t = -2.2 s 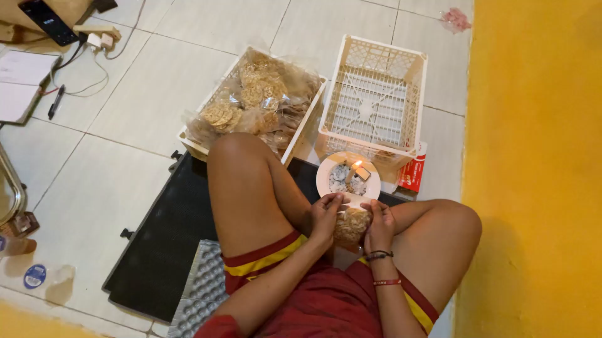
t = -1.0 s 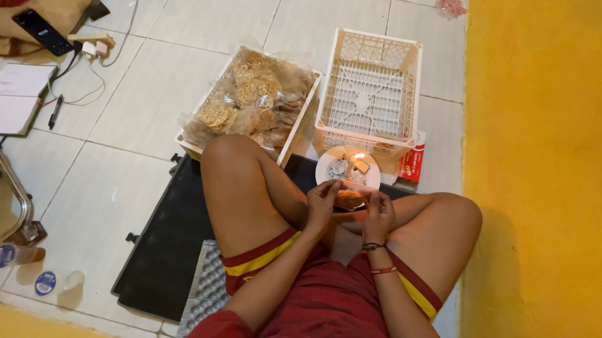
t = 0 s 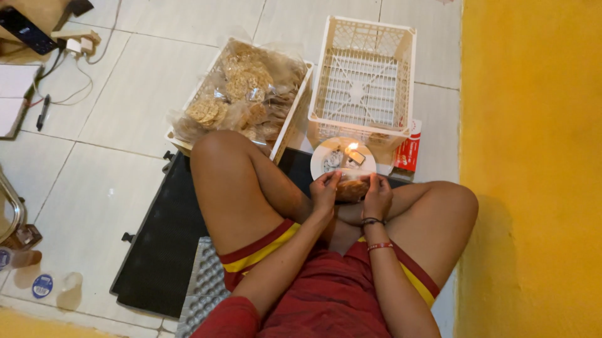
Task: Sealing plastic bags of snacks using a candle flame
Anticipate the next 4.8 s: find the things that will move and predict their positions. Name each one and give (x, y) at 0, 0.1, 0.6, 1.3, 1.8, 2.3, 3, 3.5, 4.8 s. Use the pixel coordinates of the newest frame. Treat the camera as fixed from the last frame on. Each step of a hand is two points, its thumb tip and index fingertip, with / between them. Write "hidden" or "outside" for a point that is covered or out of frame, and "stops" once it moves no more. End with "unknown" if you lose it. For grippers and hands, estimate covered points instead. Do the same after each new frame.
small clear plastic bag of crackers: (352, 186) (354, 186) (366, 175) (365, 172) (366, 171) (363, 170) (346, 172) (348, 178) (344, 185)
left hand: (338, 170)/(338, 170) (345, 169)/(344, 169) (351, 162)/(349, 160) (353, 157)/(350, 157) (353, 158)/(350, 157) (350, 155)/(348, 156) (332, 156)/(329, 156) (337, 165)/(335, 163) (341, 176)/(340, 172)
right hand: (374, 172)/(367, 175) (377, 168)/(370, 171) (386, 159)/(383, 160) (385, 157)/(381, 160) (387, 156)/(383, 160) (385, 154)/(381, 159) (364, 153)/(363, 156) (374, 163)/(371, 164) (345, 177)/(348, 175)

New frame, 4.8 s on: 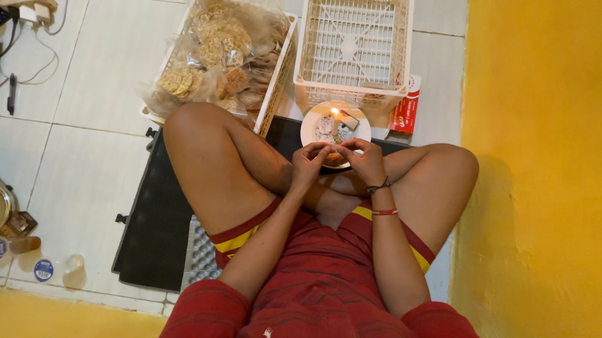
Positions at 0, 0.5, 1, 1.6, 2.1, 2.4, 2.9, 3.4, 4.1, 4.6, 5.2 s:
small clear plastic bag of crackers: (335, 157) (334, 157) (334, 157) (334, 158) (333, 167) (330, 194) (330, 210) (327, 229) (309, 248) (317, 242) (318, 247)
left hand: (331, 147)/(331, 143) (332, 147)/(332, 143) (333, 146)/(332, 143) (334, 145)/(333, 144) (335, 158)/(336, 156) (328, 185)/(331, 179) (325, 204)/(324, 207) (317, 220)/(312, 230) (305, 285)/(304, 226) (308, 251)/(313, 244) (298, 252)/(300, 254)
right hand: (335, 148)/(338, 145) (335, 146)/(337, 144) (335, 147)/(337, 145) (334, 151)/(336, 150) (333, 165)/(335, 162) (338, 187)/(343, 187) (336, 211)/(342, 210) (327, 235)/(323, 225) (331, 251)/(321, 251) (318, 257)/(317, 255) (331, 260)/(329, 252)

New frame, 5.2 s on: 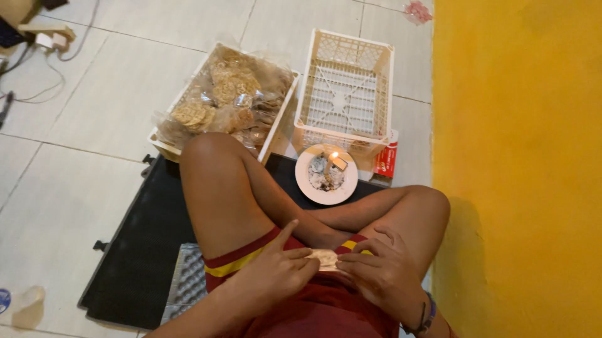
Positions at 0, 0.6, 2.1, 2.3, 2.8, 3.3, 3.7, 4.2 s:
small clear plastic bag of crackers: (325, 260) (339, 259) (328, 224) (328, 214) (339, 187) (340, 178) stops
left hand: (306, 266)/(307, 268) (313, 262)/(313, 266) (313, 210)/(319, 207) (317, 192)/(320, 192) (324, 168)/(325, 168) (325, 162)/(325, 162) stops
right hand: (338, 271)/(336, 264) (366, 264)/(360, 260) (348, 219)/(348, 220) (350, 202)/(351, 202) (354, 166)/(355, 167) (357, 160)/(357, 160) stops

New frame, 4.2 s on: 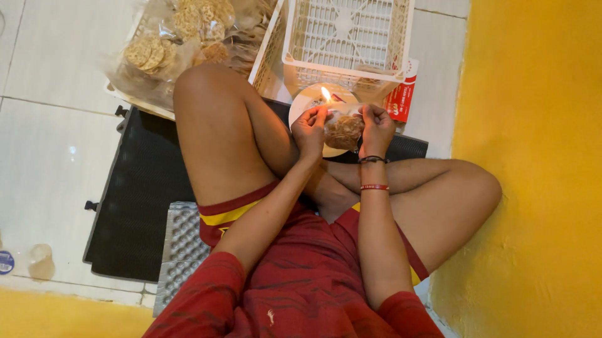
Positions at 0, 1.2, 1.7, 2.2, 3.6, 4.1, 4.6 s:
left hand: (326, 108)/(325, 106) (328, 107)/(328, 106) (340, 118)/(339, 117) (347, 128)/(347, 127) (326, 112)/(328, 112) (326, 108)/(327, 109) (331, 106)/(329, 107)
right hand: (368, 105)/(368, 107) (370, 104)/(371, 105) (374, 111)/(386, 100) (346, 124)/(350, 124) (358, 109)/(358, 112) (362, 113)/(360, 113) (366, 111)/(365, 111)

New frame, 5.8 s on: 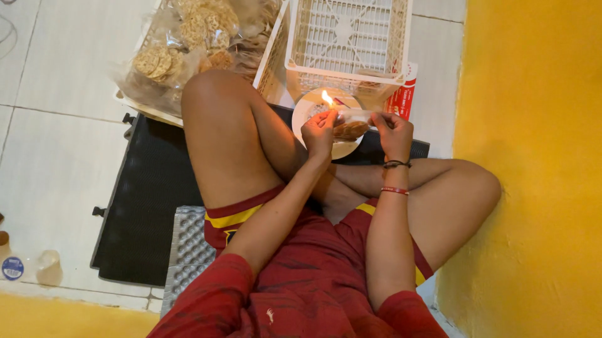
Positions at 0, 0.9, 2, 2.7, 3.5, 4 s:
small clear plastic bag of crackers: (351, 127) (363, 143) (348, 137) (340, 129) (336, 127) (348, 126)
left hand: (338, 110)/(337, 111) (359, 137)/(357, 136) (334, 124)/(334, 123) (319, 114)/(321, 116) (315, 111)/(317, 113) (327, 112)/(328, 115)
right hand: (372, 114)/(373, 115) (365, 131)/(367, 125) (370, 127)/(367, 125) (359, 113)/(358, 116) (355, 109)/(356, 111) (366, 109)/(367, 112)

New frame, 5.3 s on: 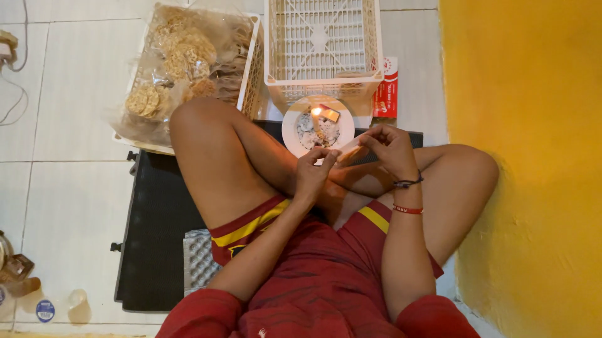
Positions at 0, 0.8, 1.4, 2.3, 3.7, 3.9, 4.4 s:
small clear plastic bag of crackers: (348, 153) (350, 160) (343, 152) (338, 136) (313, 133) stops
left hand: (338, 151)/(338, 155) (334, 154)/(345, 142) (328, 142)/(338, 136) (321, 127)/(323, 126) (287, 121)/(287, 122) (296, 120)/(298, 120) (291, 124)/(293, 125)
right hand: (357, 136)/(361, 134) (358, 142)/(360, 139) (345, 130)/(344, 134) (347, 108)/(344, 115) (324, 117)/(322, 120) (336, 114)/(333, 116) (329, 115)/(327, 118)

